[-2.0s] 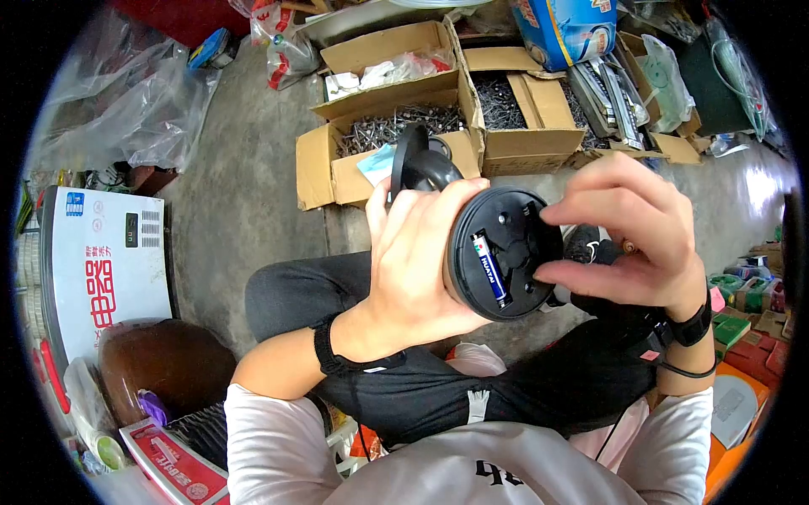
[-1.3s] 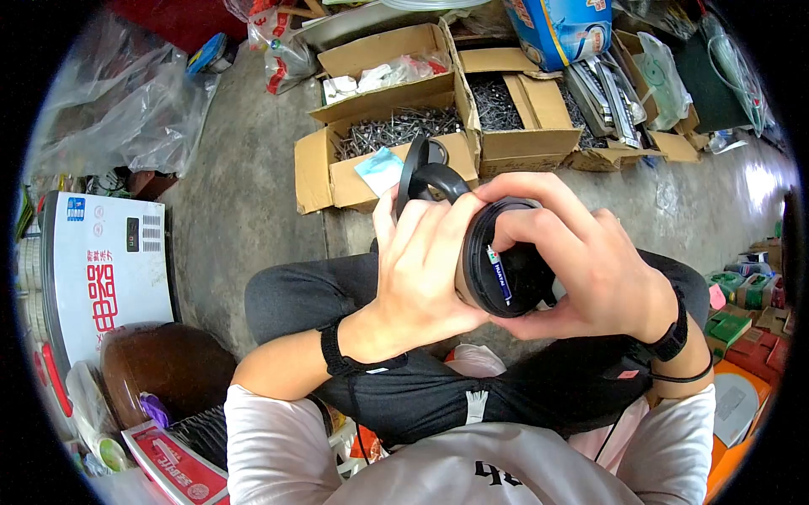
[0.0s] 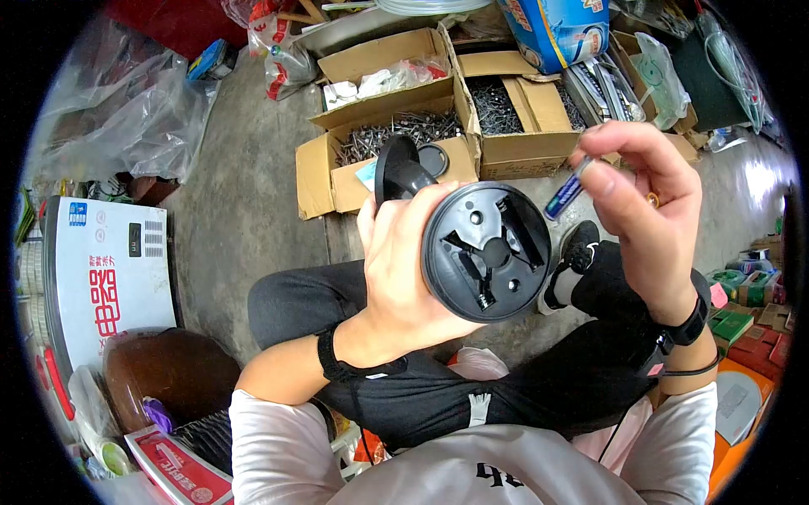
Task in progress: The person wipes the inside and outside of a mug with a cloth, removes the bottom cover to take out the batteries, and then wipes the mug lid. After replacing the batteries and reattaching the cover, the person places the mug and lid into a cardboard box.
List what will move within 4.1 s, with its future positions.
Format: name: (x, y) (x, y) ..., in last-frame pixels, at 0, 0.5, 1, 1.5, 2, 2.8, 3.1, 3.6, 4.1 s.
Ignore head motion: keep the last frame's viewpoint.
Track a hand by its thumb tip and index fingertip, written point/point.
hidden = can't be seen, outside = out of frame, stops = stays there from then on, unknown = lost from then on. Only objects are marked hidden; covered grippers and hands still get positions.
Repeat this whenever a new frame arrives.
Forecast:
steel self-stirring mug with black handle: (478, 246) (470, 246) (471, 258) (475, 273) (484, 274) (471, 263) (477, 266) (480, 266) (472, 279)
flat black bottom cover: (394, 163) (384, 161) (387, 160) (398, 162) (404, 165) (379, 178) (383, 178) (386, 177) (372, 178)
blue battery: (569, 188) (516, 234) (525, 217) (519, 253) (532, 261) (523, 255) (527, 258) (538, 261) (533, 290)
orange and black battery: (652, 199) hidden hidden hidden hidden hidden hidden hidden (614, 283)
left hand: (499, 297)/(450, 182) (491, 291)/(437, 176) (497, 291)/(439, 187) (505, 297)/(453, 198) (513, 300)/(466, 201) (497, 302)/(441, 194) (499, 303)/(448, 199) (499, 302)/(452, 199) (485, 287)/(448, 215)
right hand: (590, 175)/(582, 132) (564, 281)/(552, 271) (565, 270)/(583, 275) (546, 317)/(548, 317) (530, 299)/(530, 228) (531, 304)/(518, 227) (534, 308)/(515, 220) (532, 303)/(521, 221) (541, 341)/(532, 237)

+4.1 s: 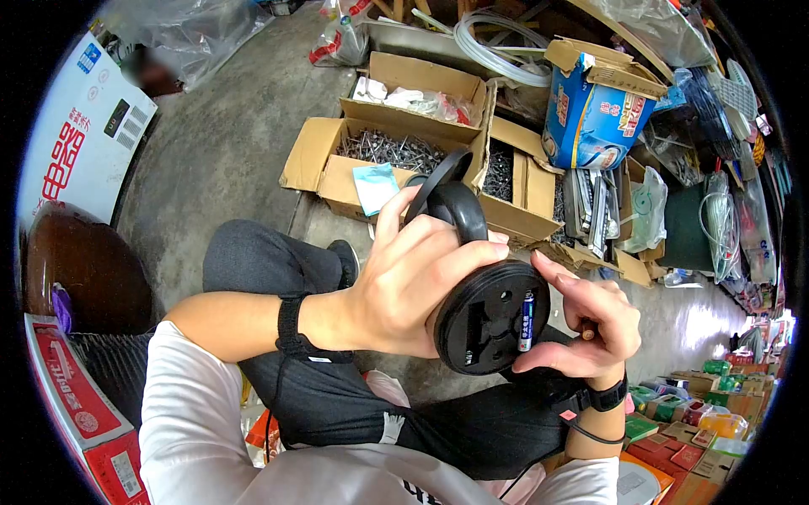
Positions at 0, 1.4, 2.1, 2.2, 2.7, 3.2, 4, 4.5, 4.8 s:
steel self-stirring mug with black handle: (480, 298) (482, 288) (483, 279) (483, 283) (488, 287) (491, 304) (496, 292) stops
flat black bottom cover: (437, 183) (442, 193) (449, 187) (451, 188) (459, 193) (471, 210) (466, 205) stops
blue battery: (526, 322) (523, 293) (519, 284) (518, 287) (520, 293) (526, 297) (533, 302) hidden hidden
orange and black battery: (588, 332) (585, 312) (574, 263) (560, 273) (569, 281) (546, 314) (518, 289) (505, 301) (503, 299)
left hand: (476, 311)/(499, 240) (476, 333)/(496, 228) (472, 322)/(494, 219) (473, 326)/(495, 222) (482, 326)/(504, 233) (487, 336)/(520, 265) (488, 333)/(513, 241) (483, 319)/(503, 232) (481, 313)/(505, 229)
right hand: (512, 366)/(545, 281) (523, 328)/(527, 245) (554, 276)/(550, 228) (554, 273)/(555, 223) (548, 291)/(618, 223) (519, 341)/(583, 290) (486, 381)/(549, 225) (488, 345)/(513, 261) (486, 348)/(513, 262)

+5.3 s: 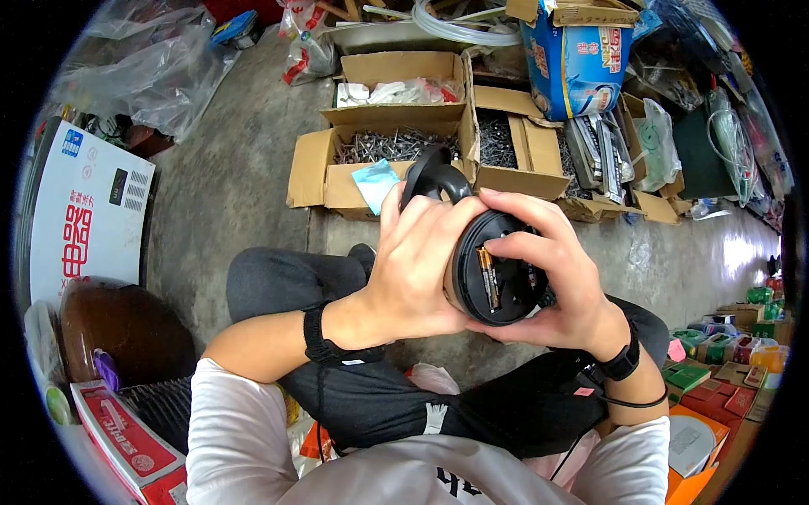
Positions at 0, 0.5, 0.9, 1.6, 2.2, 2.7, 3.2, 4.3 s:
steel self-stirring mug with black handle: (483, 263) (482, 264) (500, 326) (469, 256) (471, 263) (468, 287) (467, 267) (510, 270)
flat black bottom cover: (425, 173) (425, 175) (503, 229) (497, 226) (506, 264) (507, 288) (505, 270) hidden
orange and black battery: (489, 278) (486, 278) (485, 367) hidden hidden hidden hidden hidden
left hand: (485, 291)/(481, 197) (490, 289)/(483, 201) (486, 340)/(527, 300) (490, 304)/(479, 216) (478, 308)/(483, 211) (473, 334)/(485, 208) (465, 305)/(487, 192) (497, 351)/(489, 215)
right hand: (484, 320)/(492, 242) (491, 323)/(492, 272) (537, 227)/(518, 182) (515, 272)/(527, 242) (516, 310)/(504, 219) (532, 323)/(496, 233) (497, 313)/(510, 219) (567, 313)/(587, 290)

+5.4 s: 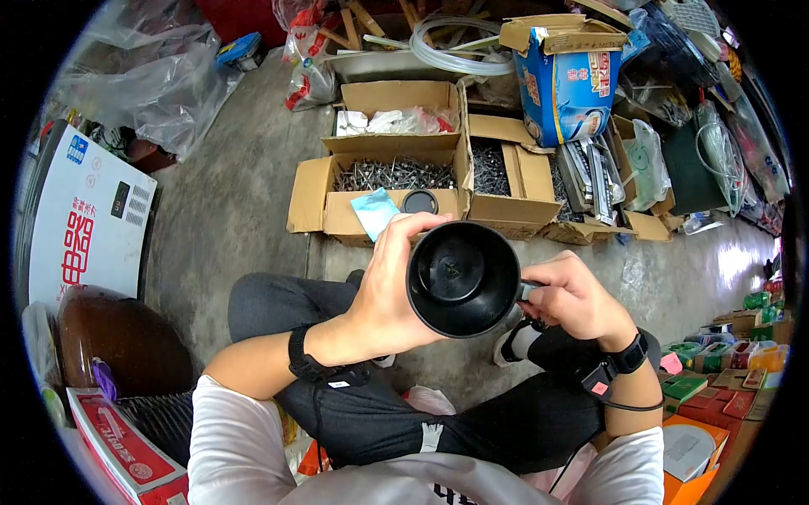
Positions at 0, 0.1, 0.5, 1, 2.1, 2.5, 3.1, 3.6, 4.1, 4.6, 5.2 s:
steel self-stirring mug with black handle: (463, 279) (463, 279) (463, 279) (372, 184) (391, 200) (419, 229) (430, 250) (435, 250) (465, 281) (481, 335) (473, 329)
black mug lid with grey seal: (420, 205) (420, 205) (420, 205) hidden (473, 150) (424, 211) (443, 255) (444, 253) (546, 246) (517, 272) (508, 280)
left hand: (464, 317)/(437, 216) (463, 316)/(438, 215) (467, 315)/(444, 211) (405, 243)/(366, 162) (403, 239)/(356, 140) (430, 273)/(411, 175) (437, 290)/(432, 193) (437, 292)/(428, 196) (448, 329)/(458, 211) (473, 376)/(513, 283) (451, 345)/(487, 296)
right hand: (529, 299)/(528, 307) (527, 301)/(529, 305) (523, 299)/(524, 301) (464, 170)/(486, 222) (450, 173)/(485, 141) (467, 284)/(439, 146) (478, 331)/(440, 196) (485, 323)/(446, 200) (563, 301)/(527, 181) (540, 271)/(502, 256) (537, 315)/(515, 261)

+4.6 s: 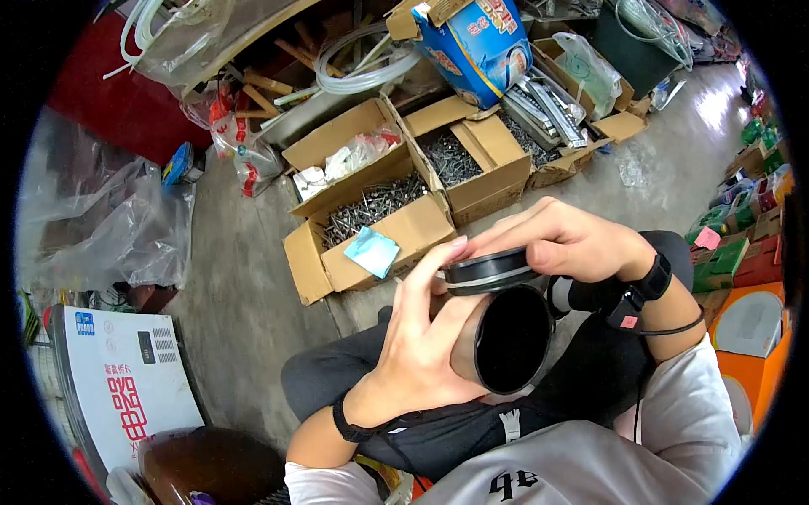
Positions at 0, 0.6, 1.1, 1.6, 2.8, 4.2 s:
steel self-stirring mug with black handle: (493, 338) (485, 333) (487, 335) (485, 331) (383, 247) hidden
black mug lid with grey seal: (493, 271) (494, 279) (512, 266) (498, 268) (567, 158) hidden
left hand: (506, 374)/(497, 281) (476, 353)/(483, 301) (478, 356)/(483, 289) (480, 357)/(475, 288) (406, 245)/(374, 237) (346, 248)/(398, 215)
right hand: (513, 262)/(477, 260) (533, 299)/(490, 260) (522, 286)/(502, 258) (514, 283)/(527, 246) (570, 145)/(578, 132) (609, 169)/(587, 131)

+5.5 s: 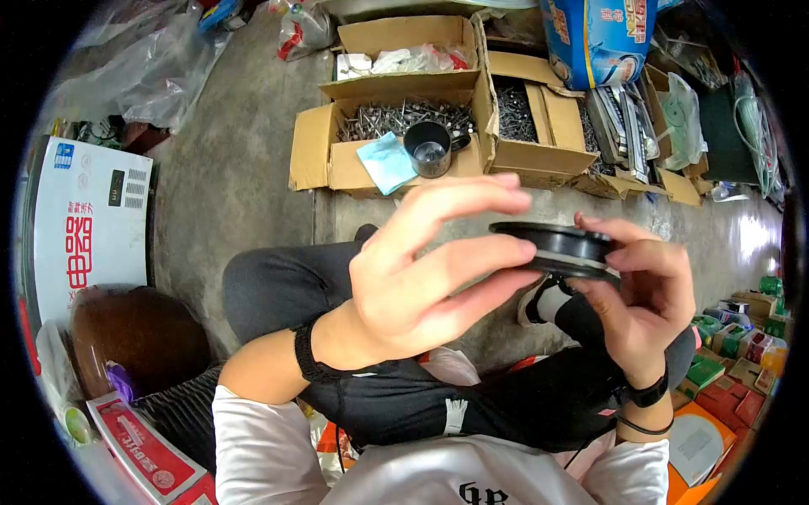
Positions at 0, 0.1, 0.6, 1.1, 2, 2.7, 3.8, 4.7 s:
black mug lid with grey seal: (556, 249) (543, 254) (533, 277) (528, 282) (537, 278) (526, 283) (541, 258) (524, 268)
left hand: (508, 275)/(526, 238) (497, 277)/(518, 251) (509, 304)/(521, 271) (500, 305)/(511, 287) (483, 283)/(499, 272) (472, 283)/(479, 283) (475, 263)/(490, 249) (502, 310)/(504, 248)
right hand: (570, 284)/(614, 261) (550, 296)/(593, 269) (533, 310)/(566, 294) (537, 309)/(568, 307) (561, 312)/(589, 301) (546, 306)/(561, 296) (547, 293)/(576, 285) (558, 279)/(577, 269)

